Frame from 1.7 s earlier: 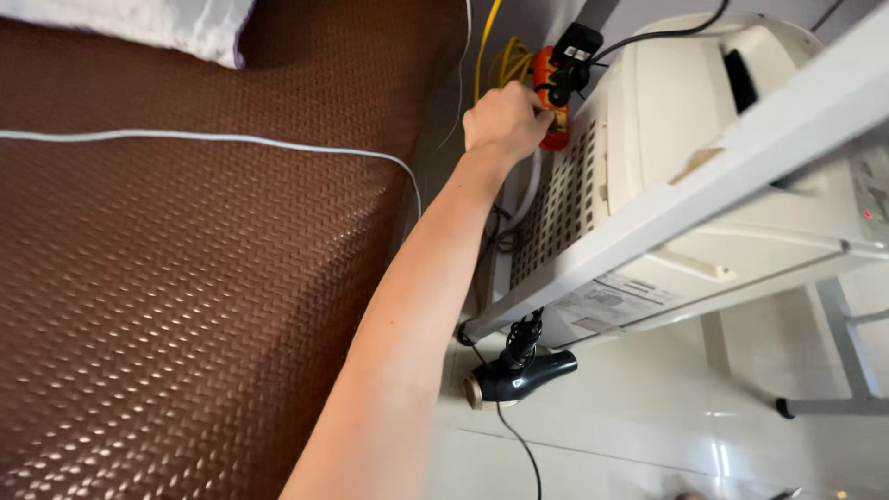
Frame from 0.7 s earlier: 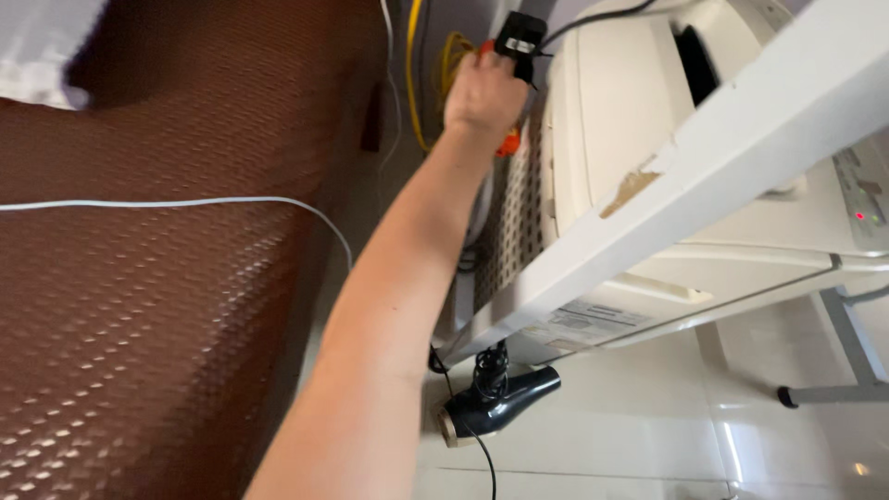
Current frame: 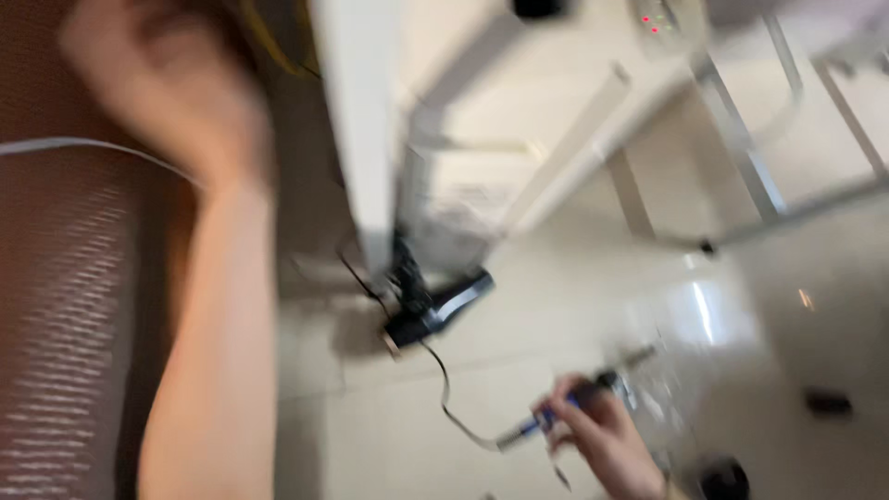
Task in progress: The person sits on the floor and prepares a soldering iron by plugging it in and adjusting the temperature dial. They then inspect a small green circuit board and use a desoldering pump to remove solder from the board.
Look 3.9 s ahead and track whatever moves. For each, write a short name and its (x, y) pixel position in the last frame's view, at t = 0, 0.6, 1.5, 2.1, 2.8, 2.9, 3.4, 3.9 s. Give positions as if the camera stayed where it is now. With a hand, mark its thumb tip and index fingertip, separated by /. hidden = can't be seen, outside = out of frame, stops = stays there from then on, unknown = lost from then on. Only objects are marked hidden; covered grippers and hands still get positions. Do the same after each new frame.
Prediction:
blue and black soldering iron: (576, 397) (593, 492) outside outside outside outside outside outside
left hand: (259, 50)/(255, 37) (519, 474)/(508, 496) outside outside outside outside outside outside
right hand: (562, 401)/(558, 405) (586, 494)/(574, 490) outside outside outside outside outside outside

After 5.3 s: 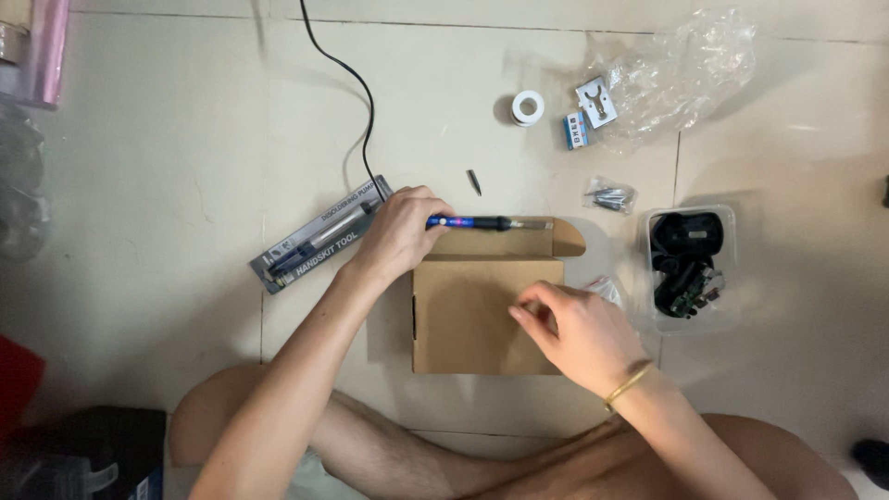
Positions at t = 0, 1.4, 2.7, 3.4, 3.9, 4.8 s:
blue and black soldering iron: (479, 222) (471, 150) (521, 200) (449, 106) (272, 196) (238, 216)
left hand: (445, 229)/(450, 217) (366, 273)/(306, 259) (367, 265)/(313, 239) (413, 273)/(401, 246) (257, 233)/(276, 181) (240, 248)/(255, 195)
right hand: (519, 316)/(528, 310) (511, 196)/(473, 175) (533, 222)/(506, 168) (496, 162)/(480, 118) (401, 207)/(394, 173) (366, 242)/(364, 210)

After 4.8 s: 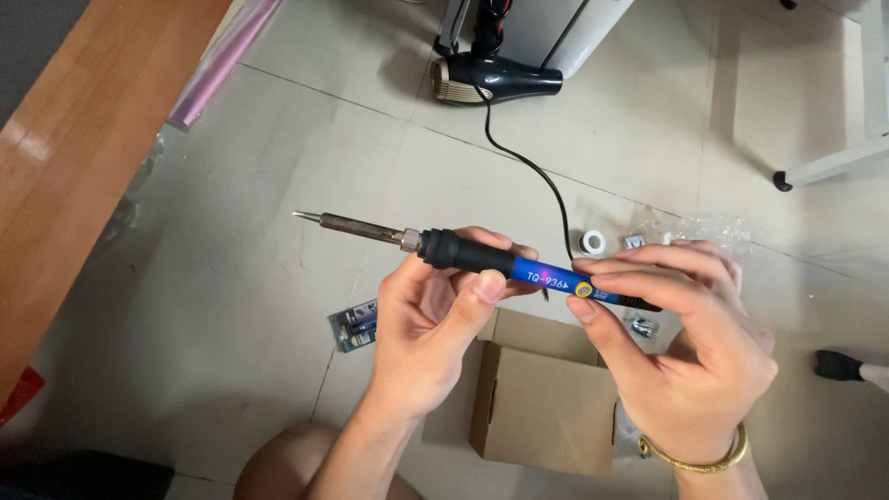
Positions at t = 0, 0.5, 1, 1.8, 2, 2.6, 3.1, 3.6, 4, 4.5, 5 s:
blue and black soldering iron: (486, 258) (490, 260) (488, 259) (492, 261) (491, 259) (496, 258) (499, 255) (500, 252) (502, 249) (503, 235) (504, 234)
left hand: (494, 279)/(503, 248) (497, 283)/(509, 251) (496, 282)/(510, 253) (499, 283)/(512, 255) (497, 281)/(509, 252) (503, 280)/(512, 249) (505, 275)/(514, 246) (505, 272)/(516, 244) (507, 270)/(516, 244) (506, 248)/(518, 226) (506, 246)/(519, 224)
right hand: (575, 293)/(608, 272) (580, 292)/(611, 279) (580, 295)/(609, 280) (580, 296)/(615, 281) (584, 294)/(602, 279) (589, 296)/(610, 278) (586, 293)/(603, 276) (589, 289)/(599, 273) (586, 288)/(607, 275) (572, 271)/(581, 251) (571, 272)/(581, 253)

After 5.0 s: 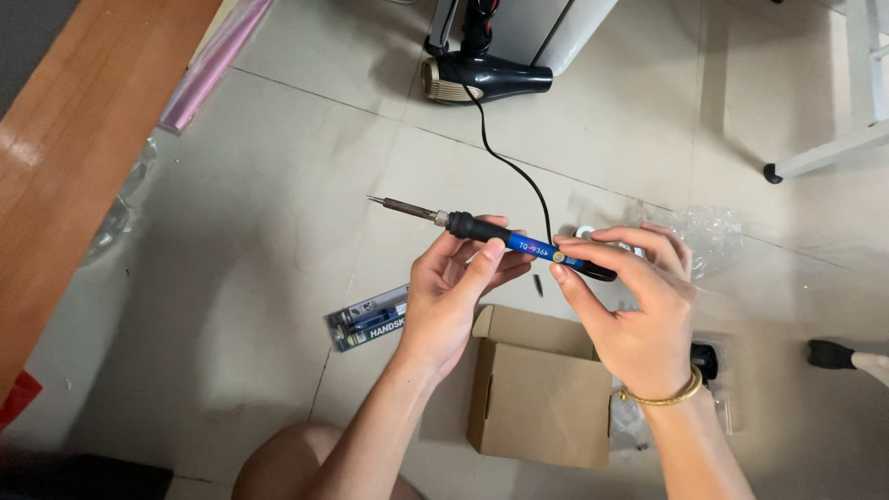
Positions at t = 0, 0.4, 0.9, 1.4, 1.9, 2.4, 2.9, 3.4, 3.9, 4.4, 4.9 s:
left hand: (495, 245)/(508, 223) (493, 243)/(506, 222) (494, 244)/(505, 222) (495, 247)/(508, 225) (500, 258)/(511, 236) (500, 262)/(511, 241) (500, 265)/(512, 242) stops
right hand: (558, 269)/(567, 250) (557, 269)/(566, 253) (557, 268)/(566, 245) (564, 272)/(571, 251) (578, 283)/(593, 264) (582, 285)/(598, 268) (582, 287)/(599, 274) (582, 288)/(602, 272) (579, 288)/(596, 275) stops

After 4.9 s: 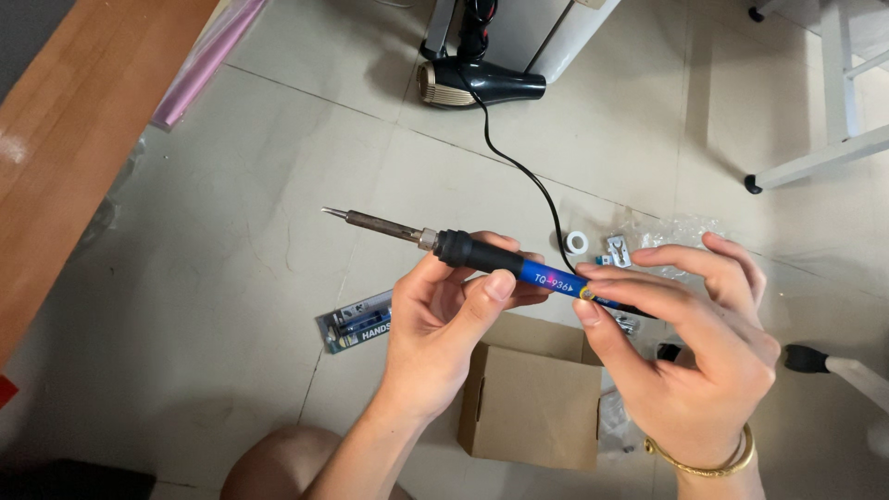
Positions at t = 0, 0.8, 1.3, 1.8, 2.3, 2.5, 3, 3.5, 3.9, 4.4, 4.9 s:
blue and black soldering iron: (495, 258) (498, 259) (503, 266) (506, 268) (508, 268) (507, 268) (501, 266) (514, 271) (520, 277) stops
left hand: (503, 278)/(513, 252) (503, 279)/(514, 255) (502, 285)/(512, 260) (501, 288)/(510, 264) (504, 287)/(514, 262) (505, 287)/(514, 263) (512, 288)/(516, 255) (527, 296)/(532, 264) (531, 303)/(534, 271) (529, 305)/(532, 271) (533, 308)/(536, 280)
right hand: (582, 299)/(602, 287) (585, 300)/(599, 288) (586, 300)/(600, 288) (587, 299)/(608, 295) (587, 299)/(603, 294) (585, 299)/(601, 295) (583, 298)/(597, 292) (585, 302)/(597, 302) (583, 304)/(595, 302) stops

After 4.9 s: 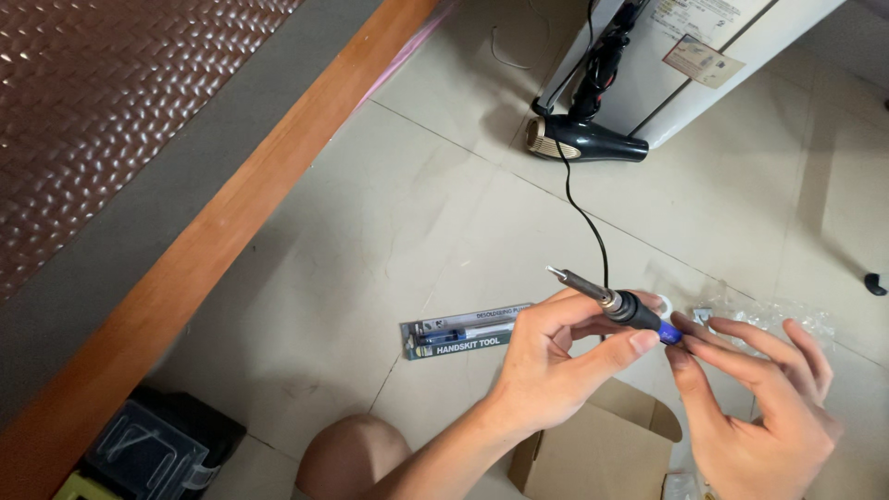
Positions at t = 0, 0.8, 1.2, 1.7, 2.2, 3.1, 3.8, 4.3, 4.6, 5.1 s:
blue and black soldering iron: (639, 315) (644, 327) (595, 377) (583, 384) (588, 386) (591, 384) (608, 377) stops
small green circuit board: hidden outside outside outside outside outside (684, 475) (627, 465) stops
left hand: (643, 343)/(647, 318) (622, 340)/(646, 317) (585, 383)/(587, 367) (572, 387)/(573, 377) (573, 395)/(578, 374) (575, 395)/(583, 371) (671, 496)/(663, 459) (623, 470)/(630, 456) (627, 471)/(635, 461) (620, 478)/(627, 463)
right hand: (681, 349)/(697, 351) (827, 499)/(829, 481) outside/(833, 487) outside outside outside outside outside/(708, 488) (684, 496)/(682, 464) outside/(672, 453)

